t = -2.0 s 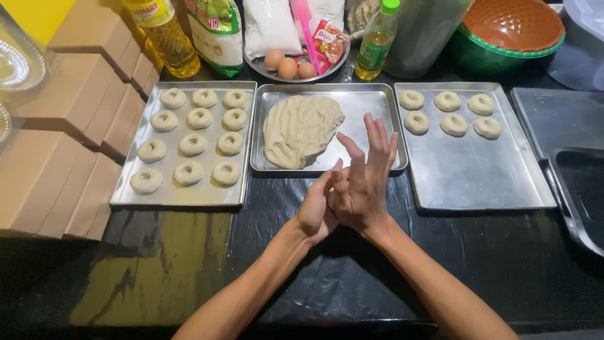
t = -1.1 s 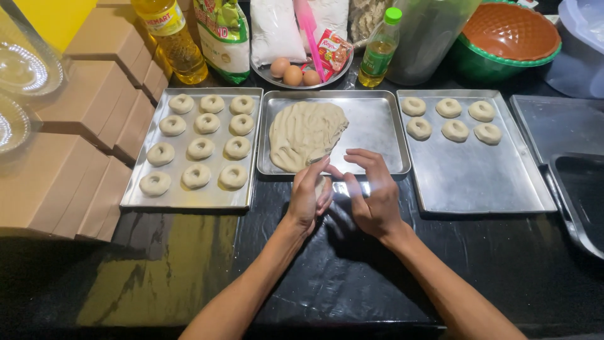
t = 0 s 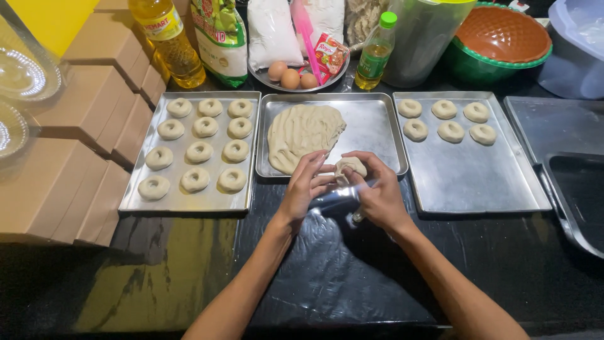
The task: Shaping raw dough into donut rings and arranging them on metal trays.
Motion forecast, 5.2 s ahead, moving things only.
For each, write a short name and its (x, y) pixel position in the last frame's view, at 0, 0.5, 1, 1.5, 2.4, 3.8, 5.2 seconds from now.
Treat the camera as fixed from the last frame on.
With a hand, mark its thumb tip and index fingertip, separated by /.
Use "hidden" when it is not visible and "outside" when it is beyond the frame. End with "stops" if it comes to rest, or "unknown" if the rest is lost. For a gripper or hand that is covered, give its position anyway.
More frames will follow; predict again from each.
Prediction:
small dough ball: (350, 170) (348, 176) (349, 182) (353, 184) hidden hidden hidden
left hand: (317, 158)/(327, 152) (313, 157)/(325, 153) (319, 161)/(335, 159) (315, 159)/(330, 154) (331, 145)/(376, 155) (309, 148)/(360, 151) (329, 159)/(371, 161)
right hand: (345, 171)/(342, 159) (337, 176)/(325, 169) (347, 168)/(329, 168) (340, 180)/(327, 173) (324, 197)/(322, 155) (331, 165)/(327, 129) (354, 157)/(367, 111)

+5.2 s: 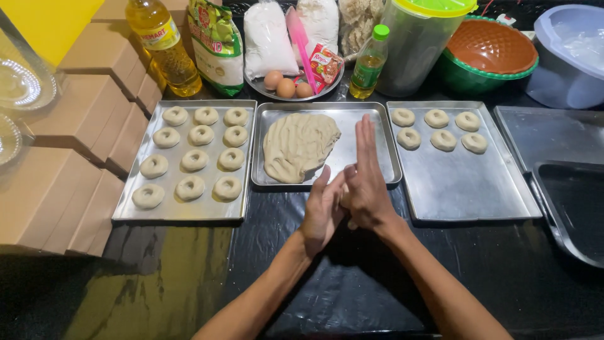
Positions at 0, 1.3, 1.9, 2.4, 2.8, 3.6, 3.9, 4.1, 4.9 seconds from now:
left hand: (323, 169)/(365, 170) (338, 179)/(331, 148) (335, 170)/(332, 151) (337, 176)/(330, 151) (344, 181)/(331, 148) (329, 164)/(329, 146) (315, 156)/(328, 146) stops
right hand: (348, 167)/(360, 122) (349, 190)/(335, 159) (330, 193)/(326, 159) (332, 188)/(329, 159) (331, 194)/(327, 162) (327, 191)/(326, 163) (329, 182)/(324, 156) (334, 175)/(323, 156) (343, 163)/(323, 159)

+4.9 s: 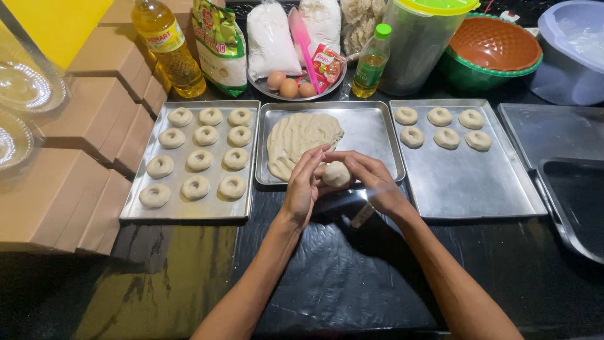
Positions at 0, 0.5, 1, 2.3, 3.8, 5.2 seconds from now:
small dough ball: (336, 175) (334, 178) (334, 180) (335, 172) (346, 183) (343, 181)
left hand: (316, 153)/(331, 145) (328, 162)/(332, 150) (323, 159)/(333, 151) (323, 160)/(326, 146) (338, 170)/(340, 151) (347, 183)/(334, 151)
right hand: (347, 160)/(327, 157) (342, 164)/(324, 162) (341, 166)/(327, 166) (329, 186)/(329, 153) (323, 191)/(326, 173) (329, 199)/(323, 170)

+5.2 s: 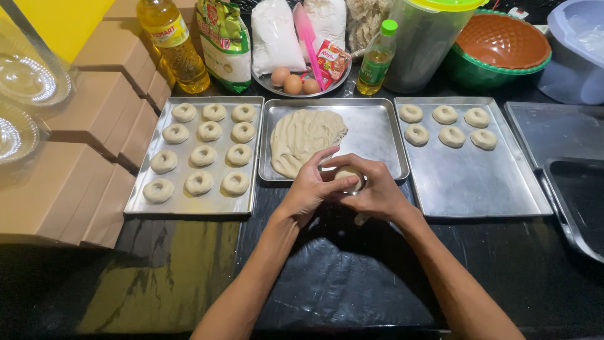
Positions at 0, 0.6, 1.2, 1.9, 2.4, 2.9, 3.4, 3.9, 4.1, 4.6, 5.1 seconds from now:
small dough ball: (348, 178) (353, 176) (351, 179) (346, 181) (349, 183) (348, 182) (348, 183) (347, 180) (340, 180) (336, 190) (337, 203)
left hand: (352, 181)/(339, 149) (352, 184)/(344, 148) (352, 187)/(342, 148) (349, 183)/(341, 148) (345, 173)/(341, 146) (343, 168)/(340, 148) (336, 163)/(340, 151) (330, 160)/(341, 153) (324, 161)/(335, 155) (329, 177)/(328, 161) (321, 180)/(317, 180)
right hand: (333, 197)/(328, 167) (337, 187)/(339, 170) (336, 189)/(331, 172) (334, 195)/(327, 172) (329, 194)/(326, 169) (327, 198)/(328, 170) (330, 194)/(334, 175) (328, 190)/(335, 172) (321, 206)/(326, 170) (338, 190)/(336, 172) (336, 201)/(334, 187)

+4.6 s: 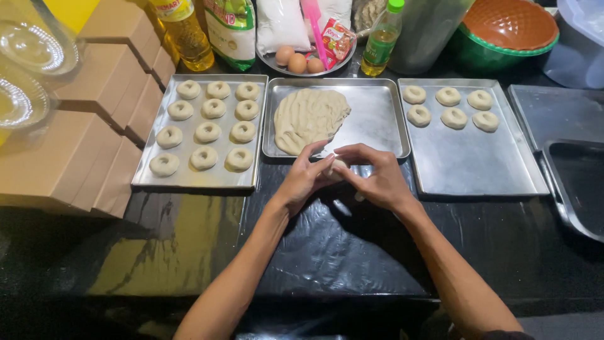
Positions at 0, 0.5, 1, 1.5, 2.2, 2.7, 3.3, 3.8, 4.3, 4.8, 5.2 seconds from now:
small dough ball: (337, 169) (337, 182) stops
left hand: (330, 157)/(329, 142) (322, 159)/(319, 159) (341, 196)/(330, 173) (338, 198)/(331, 174) (340, 200)/(333, 173) (339, 200)/(333, 173) (338, 199)/(333, 173) (338, 199)/(332, 174) (333, 197)/(323, 179) (337, 197)/(322, 181) (336, 197)/(332, 174)
right hand: (339, 168)/(338, 151) (336, 179)/(335, 167) (348, 170)/(348, 164) (349, 179)/(349, 172) (362, 178)/(359, 164) (356, 177)/(357, 170) (350, 172)/(352, 166) (349, 164)/(353, 162) (307, 147)/(302, 121) (304, 151)/(305, 130) (333, 147)/(331, 129)

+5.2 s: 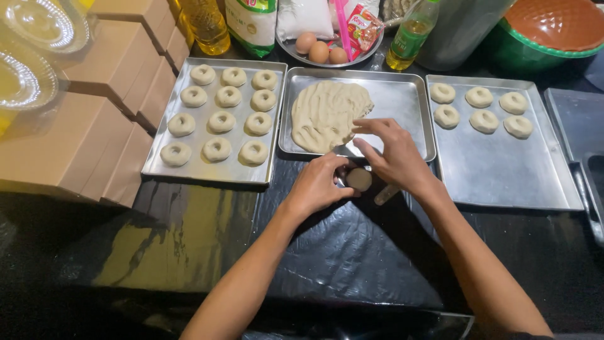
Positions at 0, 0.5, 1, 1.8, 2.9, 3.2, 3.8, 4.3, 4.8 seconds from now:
small metal hole-cutter tube: (386, 195) (386, 193) (383, 181) (370, 153) (368, 159) (368, 160) (370, 161) (367, 166) (367, 167)
right hand: (357, 142)/(356, 123) (384, 202)/(380, 181) (391, 191)/(390, 176) (373, 151)/(369, 143) (371, 164)/(368, 145) (369, 166)/(368, 147) (371, 168)/(370, 148) (370, 171)/(368, 150) (368, 174)/(366, 156)

